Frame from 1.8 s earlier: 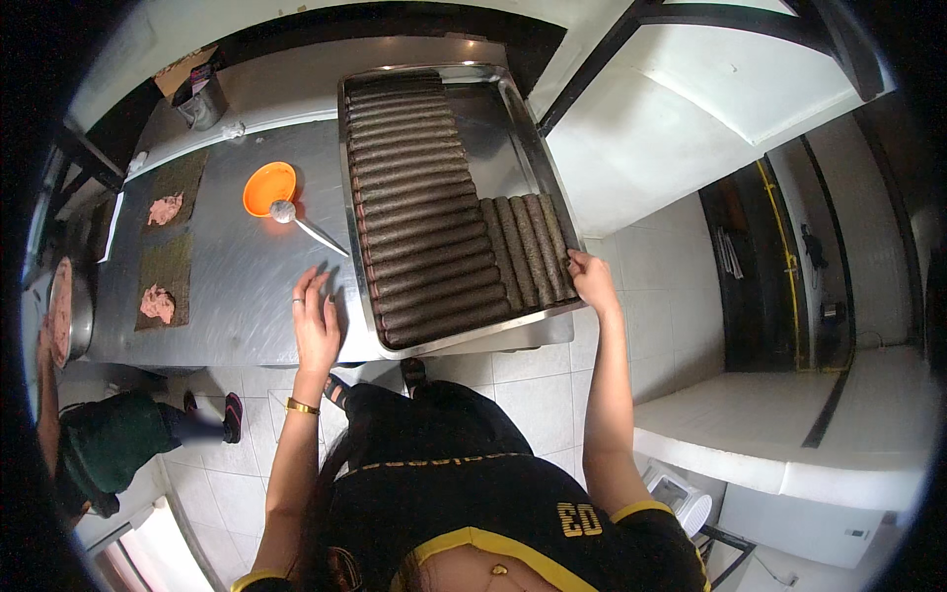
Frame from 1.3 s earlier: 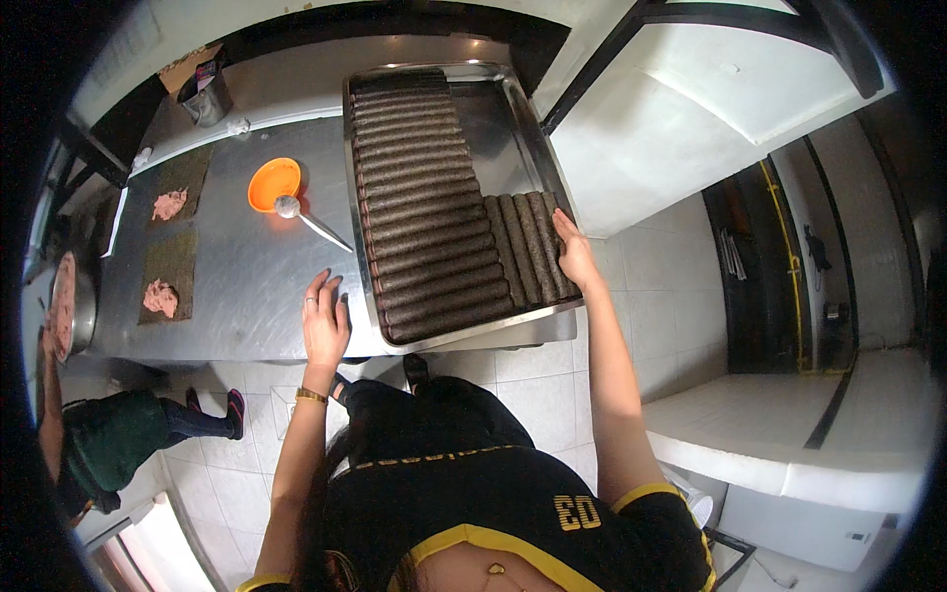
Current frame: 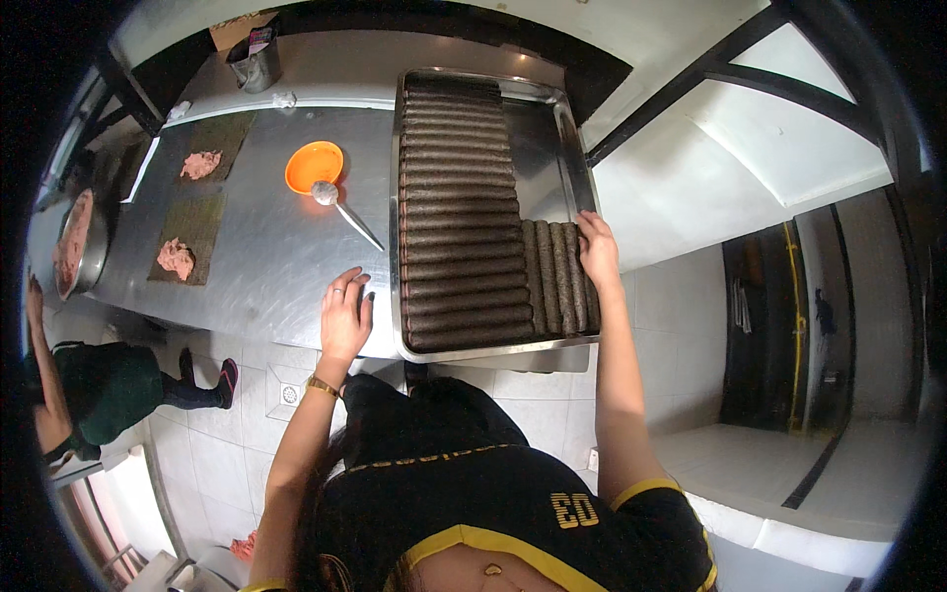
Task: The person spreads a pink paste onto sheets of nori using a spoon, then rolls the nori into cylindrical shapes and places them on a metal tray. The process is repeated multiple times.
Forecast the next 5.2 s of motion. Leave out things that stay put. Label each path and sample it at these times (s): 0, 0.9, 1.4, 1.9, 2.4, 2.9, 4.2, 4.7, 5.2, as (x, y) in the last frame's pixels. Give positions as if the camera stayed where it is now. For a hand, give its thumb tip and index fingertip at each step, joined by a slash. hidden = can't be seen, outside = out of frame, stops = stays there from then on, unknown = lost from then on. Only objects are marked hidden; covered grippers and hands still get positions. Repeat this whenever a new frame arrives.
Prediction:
metal spoon: (346, 212) (346, 212) (346, 212) (346, 212) (347, 204) (283, 243) (270, 306) (266, 267) (301, 241)
nori sheet with pink paste: (185, 241) (185, 241) (185, 241) (185, 241) (183, 249) (221, 274) (269, 266) stops
left hand: (364, 299)/(363, 281) (368, 298)/(367, 279) (368, 297)/(366, 276) (185, 286)/(190, 292) (179, 275)/(184, 276) (210, 294)/(219, 289) (251, 293)/(253, 288) (252, 300)/(253, 287) (252, 287)/(258, 282)
right hand: (583, 238)/(578, 214) (594, 292)/(594, 260) (593, 306)/(587, 278) (383, 246)/(376, 209) (369, 222)/(363, 203) (305, 254)/(293, 247) (301, 295)/(287, 293) (302, 272)/(288, 261) (328, 250)/(316, 242)

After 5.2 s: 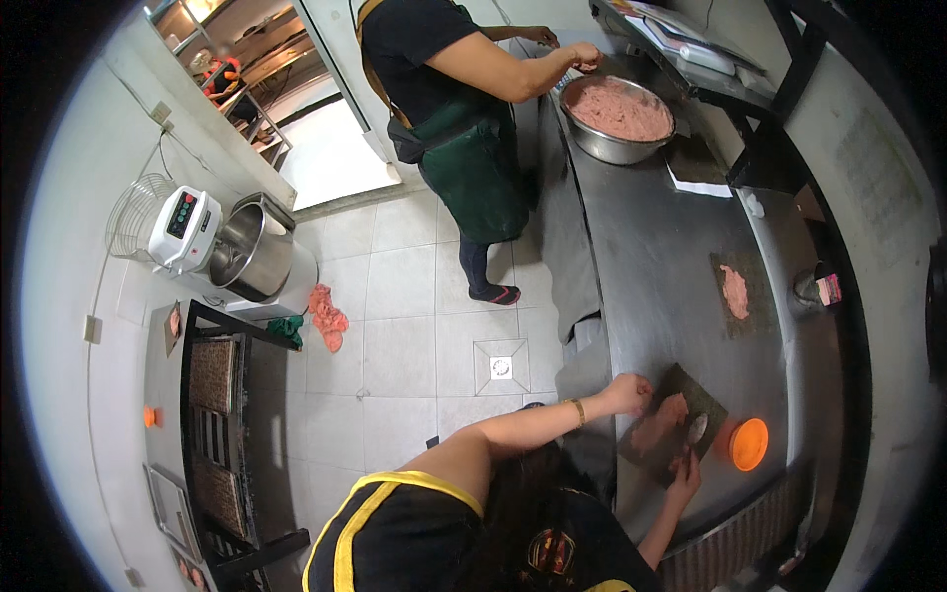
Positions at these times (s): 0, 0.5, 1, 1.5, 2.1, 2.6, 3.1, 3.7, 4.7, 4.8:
metal spoon: (691, 443) (683, 447) (685, 444) (685, 444) (679, 453) (662, 442) (682, 434) (689, 405) (693, 400) (695, 398)
left hand: (646, 397)/(649, 398) (655, 391)/(651, 397) (665, 389)/(658, 397) (658, 390)/(656, 396) (638, 397)/(648, 395) (641, 402)/(649, 399) (643, 398)/(651, 398) (653, 383)/(661, 381) stops
right hand: (682, 460)/(687, 445) (676, 461)/(680, 447) (679, 460)/(683, 447) (679, 462)/(683, 448) (668, 477)/(680, 459) (650, 465)/(665, 447) (682, 464)/(688, 441) (707, 428)/(700, 406) stops

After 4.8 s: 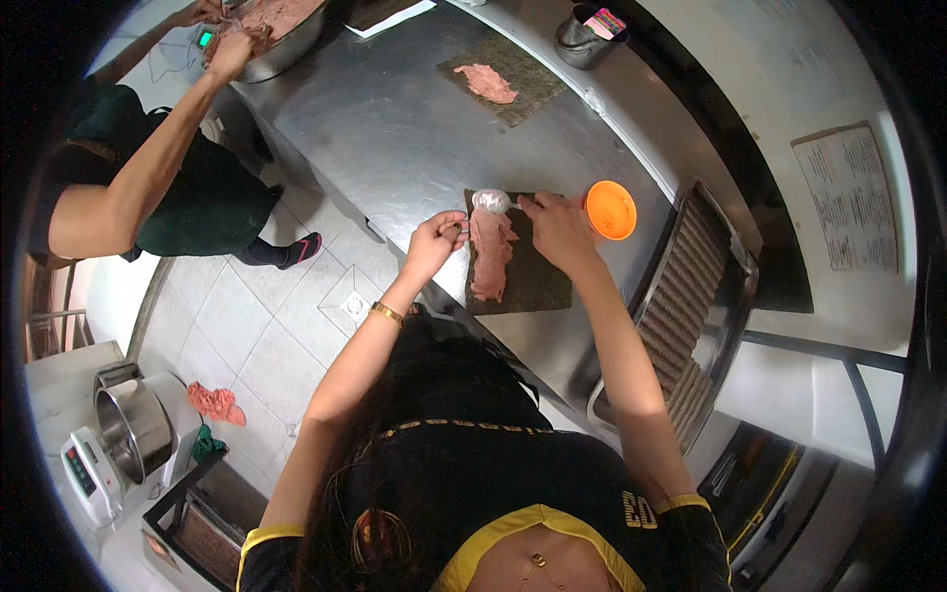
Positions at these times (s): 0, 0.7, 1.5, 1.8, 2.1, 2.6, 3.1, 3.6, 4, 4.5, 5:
metal spoon: (511, 203) (510, 220) (505, 201) (508, 195) (500, 189) (512, 189) (512, 195) (514, 216) (503, 260) (505, 282) (505, 292)
left hand: (456, 226)/(464, 215) (453, 222)/(460, 208) (452, 213)/(453, 200) (451, 211)/(451, 199) (453, 210)/(450, 197) (452, 211)/(449, 198) (453, 212)/(450, 199) (453, 235)/(455, 226) (454, 253)/(459, 246) (457, 251)/(459, 247) (457, 266)/(457, 262)
right hand: (540, 220)/(525, 201) (529, 230)/(523, 219) (523, 212)/(522, 210) (528, 207)/(526, 205) (518, 198)/(516, 196) (530, 204)/(524, 200) (522, 198)/(529, 196) (544, 227)/(526, 216) (523, 275)/(517, 268) (531, 297)/(521, 287) (519, 307)/(523, 302)

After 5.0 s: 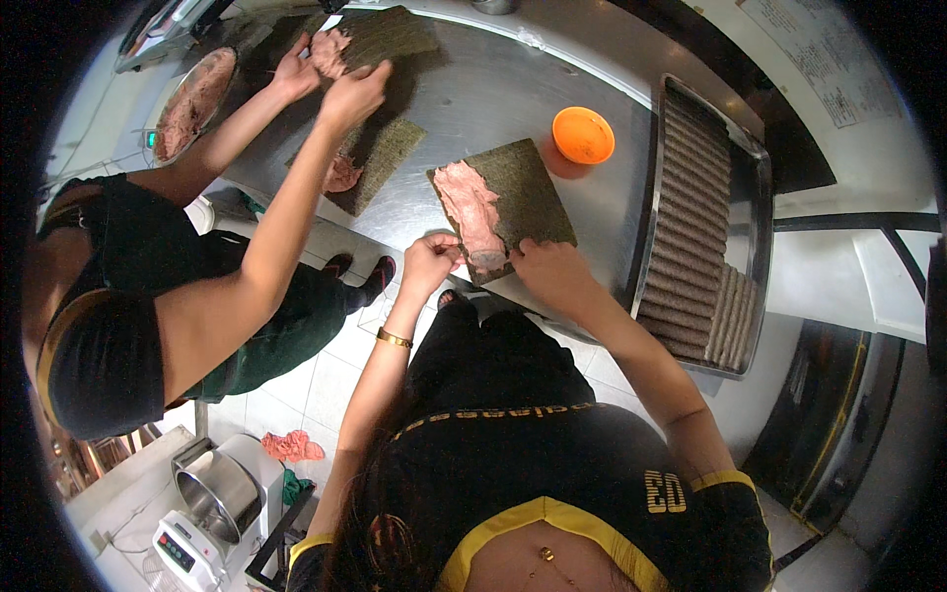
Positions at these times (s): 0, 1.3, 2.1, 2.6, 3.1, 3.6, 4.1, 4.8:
metal spoon: (506, 258) (513, 254) (536, 247) (539, 247) (511, 218) (520, 189) (503, 181) (525, 260)
left hand: (456, 249)/(456, 244) (459, 258)/(462, 254) (461, 259)/(461, 256) (460, 263)/(462, 258) (458, 263)/(458, 259) (455, 257)/(456, 252) (500, 149)/(505, 138) (504, 158)/(505, 145)
right hand: (524, 268)/(527, 262) (536, 263)/(522, 248) (566, 252)/(546, 245) (565, 247)/(548, 242) (545, 226)/(524, 219) (555, 198)/(532, 190) (533, 186)/(514, 180) (550, 269)/(536, 260)

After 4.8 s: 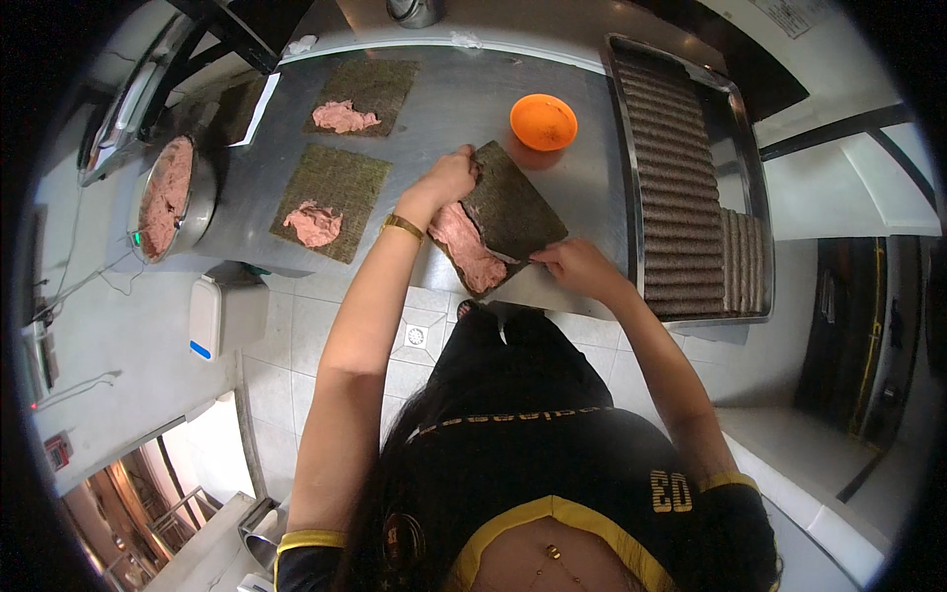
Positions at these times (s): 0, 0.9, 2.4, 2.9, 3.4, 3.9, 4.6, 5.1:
metal spoon: (521, 260) (484, 264) (460, 199) (432, 175) (438, 182) (450, 182) (471, 171) (480, 216)
left hand: (472, 167)/(470, 153) (460, 279)/(457, 264) (437, 252)/(416, 232) (425, 244)/(408, 227) (419, 240)/(406, 224) (422, 237)/(404, 225) (427, 242)/(410, 227) (430, 241)/(413, 223)
right hand: (547, 263)/(531, 257) (511, 299)/(496, 265) (486, 192)/(466, 193) (461, 171)/(447, 172) (456, 184)/(455, 180) (474, 169)/(458, 173) (502, 176)/(486, 171) (506, 233)/(494, 216)

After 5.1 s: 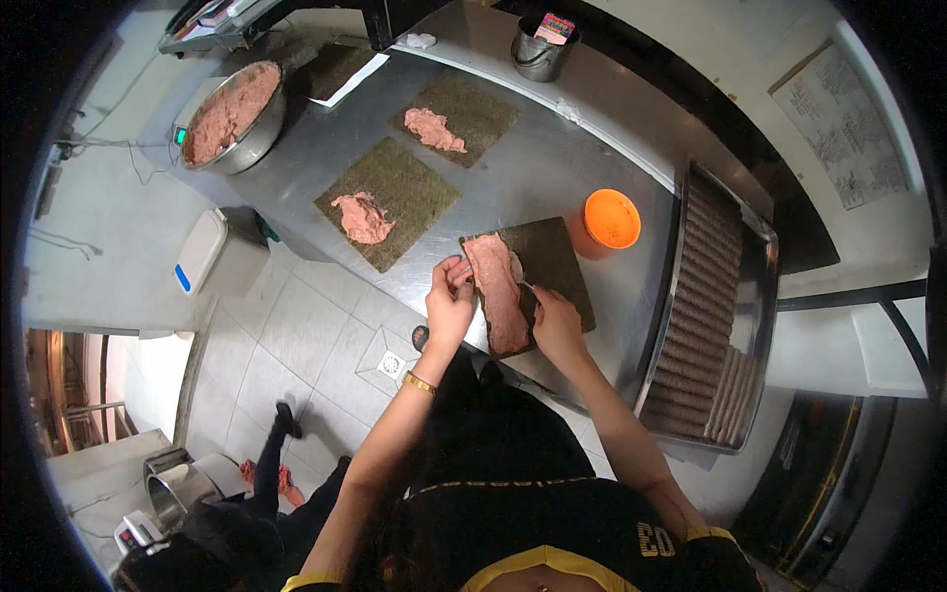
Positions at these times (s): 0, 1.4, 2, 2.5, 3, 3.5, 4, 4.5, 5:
metal spoon: (522, 281) (503, 290) (532, 311) (549, 359) (506, 361) (556, 356) (548, 357) (551, 357) (546, 349)
left hand: (466, 284)/(457, 260) (467, 294)/(461, 267) (471, 317)/(471, 299) (474, 331)/(473, 309) (472, 347)/(477, 329) (480, 353)/(479, 334) stops
right hand: (540, 306)/(535, 286) (520, 324)/(515, 298) (554, 332)/(539, 313) (571, 386)/(562, 362) (529, 399)/(520, 364) (581, 386)/(568, 360) (563, 382)/(559, 360) (572, 385)/(564, 361) (570, 379)/(562, 356)

